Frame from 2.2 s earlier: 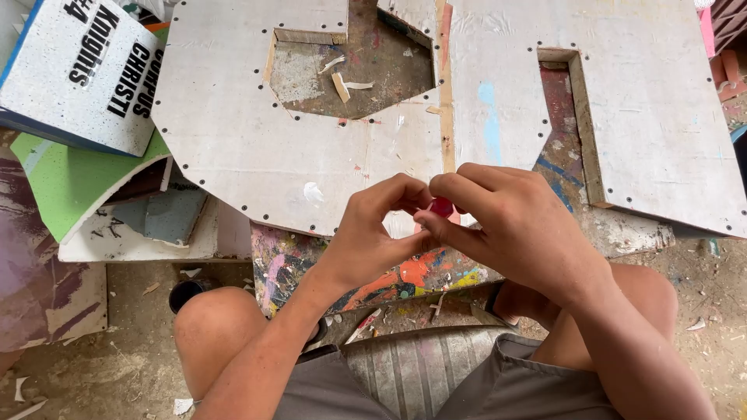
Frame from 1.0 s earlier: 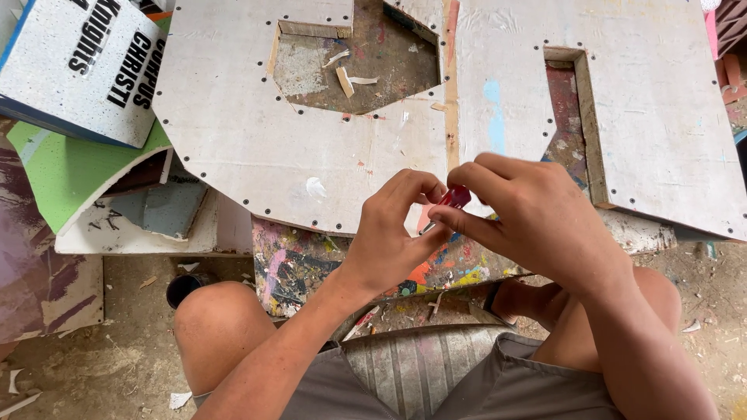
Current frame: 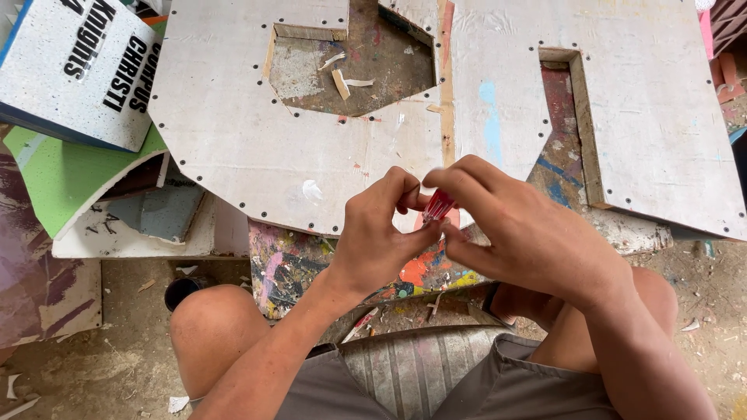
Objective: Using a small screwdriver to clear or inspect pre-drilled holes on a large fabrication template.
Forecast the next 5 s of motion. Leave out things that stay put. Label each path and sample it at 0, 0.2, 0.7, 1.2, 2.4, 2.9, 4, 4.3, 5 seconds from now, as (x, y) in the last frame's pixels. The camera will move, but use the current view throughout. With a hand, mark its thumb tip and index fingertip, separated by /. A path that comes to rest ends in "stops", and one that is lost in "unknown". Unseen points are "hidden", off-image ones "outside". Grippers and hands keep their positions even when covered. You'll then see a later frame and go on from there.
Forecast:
left hand: (443, 220)/(415, 208) (434, 222)/(419, 216) (430, 227)/(442, 224) (440, 221)/(434, 220) (442, 223)/(457, 196) (448, 228)/(445, 191) (435, 221)/(449, 200) (456, 229)/(459, 206) (436, 221)/(446, 216)
right hand: (446, 234)/(428, 191) (434, 214)/(460, 207) (451, 231)/(443, 216) (437, 206)/(476, 208) (472, 233)/(459, 218) (440, 225)/(442, 202) (487, 239)/(463, 235) (441, 219)/(461, 199) (431, 220)/(456, 207)

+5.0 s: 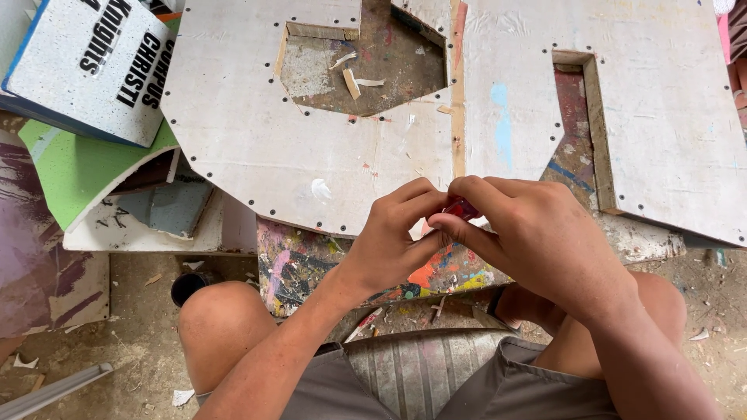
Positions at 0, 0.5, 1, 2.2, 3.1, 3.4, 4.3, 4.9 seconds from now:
left hand: (446, 224)/(457, 219) (460, 224)/(454, 226) (446, 222)/(436, 217) (444, 226)/(447, 224) (448, 217)/(459, 208) (447, 219)/(458, 210) (451, 214)/(453, 199) (448, 219)/(464, 213)
right hand: (442, 223)/(468, 210) (441, 221)/(470, 212) (444, 215)/(461, 203) (471, 230)/(446, 225) (454, 217)/(457, 213) (457, 215)/(460, 212) (457, 220)/(438, 190) (473, 217)/(460, 208)

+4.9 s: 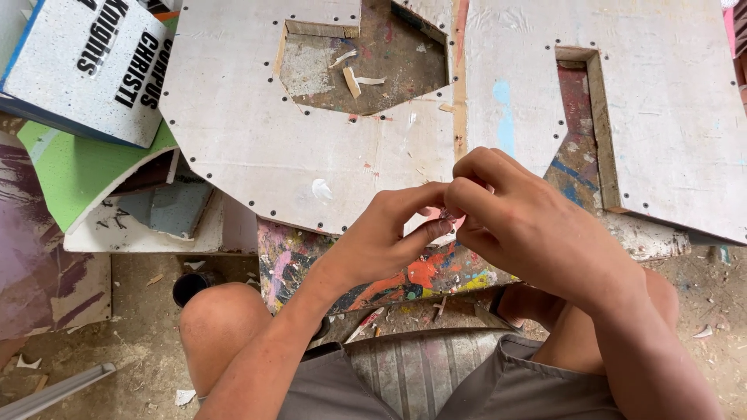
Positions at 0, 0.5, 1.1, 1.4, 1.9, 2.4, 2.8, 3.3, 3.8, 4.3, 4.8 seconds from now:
small red-handled screwdriver: (449, 215) (448, 200) (467, 192) (440, 193) (431, 198) (416, 215) (420, 211) (423, 209) (425, 203) (426, 207) (428, 215)
large white plywood letter template: (460, 126) (460, 126) (458, 128) (460, 128) (462, 127) (497, 131) (499, 130) (494, 125) stops
left hand: (451, 220)/(467, 214) (448, 231)/(433, 211) (241, 171)/(190, 137) (252, 176)/(221, 156) (199, 161)/(194, 157) (246, 192)/(219, 192) (272, 198)/(240, 170) (399, 218)/(405, 189) (422, 218)/(433, 211) (420, 221)/(436, 216) (415, 227)/(432, 229)
right hand: (476, 218)/(463, 210) (442, 219)/(448, 186) (475, 194)/(476, 172) (447, 200)/(445, 173) (434, 199)/(436, 174) (417, 218)/(417, 194) (421, 214)/(418, 191) (429, 211)/(427, 186) (428, 210)/(433, 181) (427, 216)/(437, 185) (422, 229)/(437, 201)

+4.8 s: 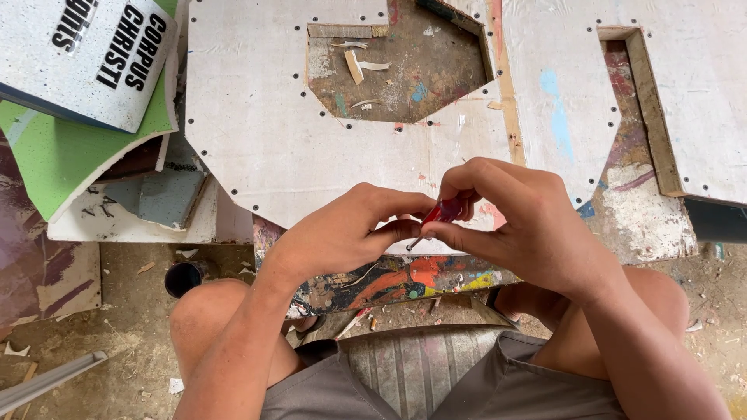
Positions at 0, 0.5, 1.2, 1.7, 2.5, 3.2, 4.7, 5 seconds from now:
small red-handled screwdriver: (435, 216) (427, 240) hidden hidden hidden (426, 224) (428, 256) (422, 236)
left hand: (421, 228)/(439, 230) (404, 237)/(425, 236) (404, 181)/(412, 175) (409, 186)/(416, 176) (413, 186)/(419, 182) (428, 235)/(431, 209) (430, 272)/(444, 255) (438, 256)/(432, 223)
right hand: (430, 232)/(447, 203) (401, 257)/(423, 235) (422, 231)/(444, 245) (430, 234)/(445, 248) (423, 246)/(445, 255) (425, 257)/(421, 234) (444, 228)/(446, 206) (443, 229)/(446, 207)

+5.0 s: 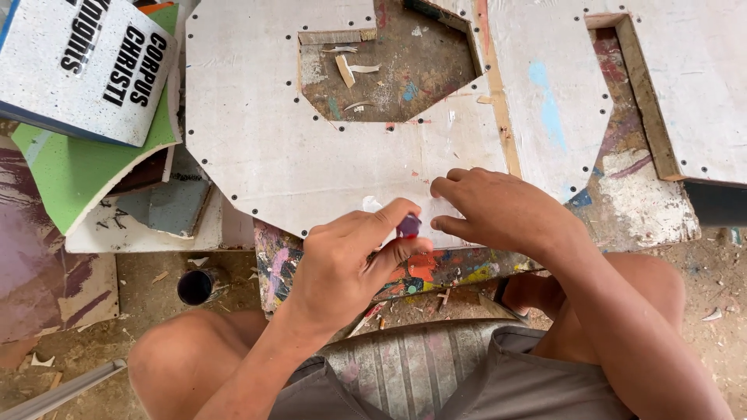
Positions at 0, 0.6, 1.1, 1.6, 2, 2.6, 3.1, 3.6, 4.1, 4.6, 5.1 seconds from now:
small red-handled screwdriver: (407, 228) (392, 220) (405, 223) (419, 225) (418, 225) (421, 229) (411, 221) (420, 209) (420, 221) (414, 228) (413, 233)
left hand: (425, 247)/(416, 214) (411, 233)/(394, 209) (402, 231)/(414, 207) (434, 228)/(410, 218) (433, 240)/(447, 182) (434, 240)/(423, 222) (434, 202)/(387, 234) (431, 208)/(425, 176) (440, 224)/(407, 219) (430, 215)/(389, 243) (424, 252)/(446, 230)
right hand: (436, 223)/(439, 201) (395, 242)/(429, 234) (404, 243)/(425, 242) (429, 244)/(445, 242) (406, 244)/(438, 248) (403, 246)/(421, 233) (418, 229)/(419, 215) (415, 217)/(424, 223) (424, 233)/(394, 209) (406, 236)/(411, 230) (423, 244)/(412, 258)

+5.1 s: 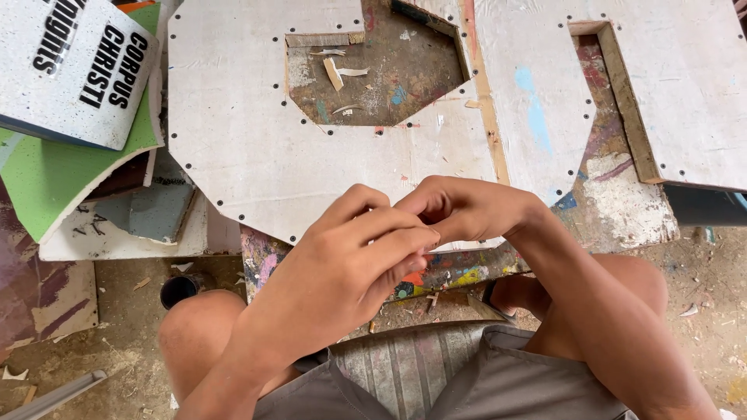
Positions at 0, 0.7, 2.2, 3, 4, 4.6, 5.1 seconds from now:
small red-handled screwdriver: (405, 239) (404, 247) (390, 219) (389, 217) (390, 217) (398, 225) (395, 226)
left hand: (416, 259)/(438, 237) (451, 238)/(381, 250) (389, 227)/(401, 191) (389, 222)/(404, 189) (389, 221)/(407, 187) (398, 233)/(418, 207) (419, 223)/(375, 228)
right hand: (414, 250)/(404, 264) (446, 241)/(408, 228) (402, 219)/(381, 237) (401, 218)/(378, 234) (401, 220)/(380, 229) (415, 234)/(386, 235) (411, 252)/(388, 241)

